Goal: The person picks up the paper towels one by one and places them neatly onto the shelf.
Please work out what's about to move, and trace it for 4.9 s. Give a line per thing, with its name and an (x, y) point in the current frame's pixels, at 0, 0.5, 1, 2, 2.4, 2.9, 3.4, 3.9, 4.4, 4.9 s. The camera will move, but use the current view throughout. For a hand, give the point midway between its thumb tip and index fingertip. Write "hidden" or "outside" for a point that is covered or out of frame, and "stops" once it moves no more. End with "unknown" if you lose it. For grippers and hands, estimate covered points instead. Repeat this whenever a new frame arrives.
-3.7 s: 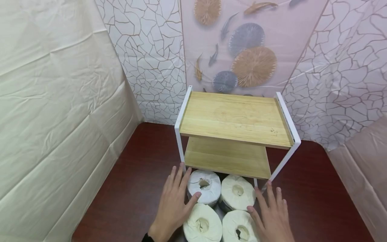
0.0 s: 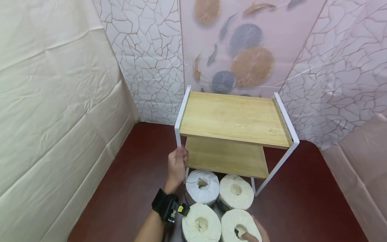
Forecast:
wrapped cream toilet paper roll with cartoon label: (239, 229) (241, 229) (245, 231) (251, 225) (254, 222) (256, 217) (257, 216) (257, 211) (257, 208) (254, 197)
right hand: (249, 230) (254, 230) (252, 233) (253, 233) (257, 231) (259, 228) (260, 227) (260, 223) (259, 220) (259, 208)

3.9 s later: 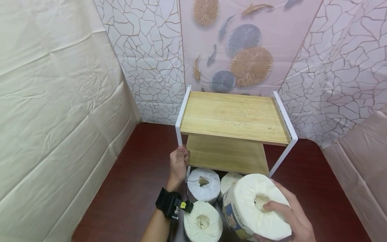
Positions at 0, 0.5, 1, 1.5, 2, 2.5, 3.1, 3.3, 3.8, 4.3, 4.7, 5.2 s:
wrapped cream toilet paper roll with cartoon label: (256, 207) (256, 203) (252, 192) (251, 178) (244, 165) (239, 154) (231, 142) (228, 136) (220, 125) (214, 113) (209, 107) (208, 103)
right hand: (260, 218) (258, 215) (257, 202) (256, 189) (252, 176) (247, 164) (240, 149) (237, 143) (225, 128) (220, 116) (213, 108) (210, 103)

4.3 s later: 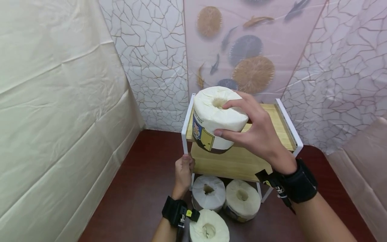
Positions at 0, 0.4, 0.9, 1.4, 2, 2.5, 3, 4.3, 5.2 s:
wrapped cream toilet paper roll with cartoon label: (219, 119) (213, 114) (212, 110) (212, 110) (211, 111) (212, 110) stops
right hand: (224, 122) (217, 114) (215, 110) (218, 107) (223, 108) (222, 108) (216, 106) (225, 104) (223, 104)

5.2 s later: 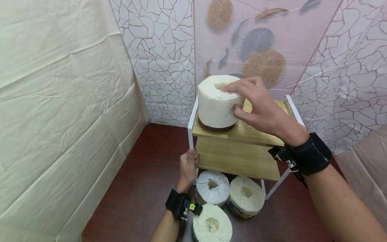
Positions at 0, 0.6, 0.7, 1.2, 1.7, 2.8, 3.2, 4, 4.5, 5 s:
right hand: (233, 99) (226, 100) (225, 100) (232, 103) (234, 101) (226, 100) (229, 102) (234, 101) stops

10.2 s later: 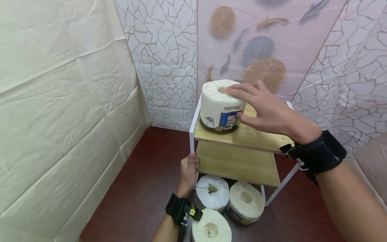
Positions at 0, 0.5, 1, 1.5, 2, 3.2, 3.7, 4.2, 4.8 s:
right hand: (234, 103) (234, 104) (229, 101) (229, 102) (235, 101) (263, 135) (260, 154) (254, 174) (239, 200)

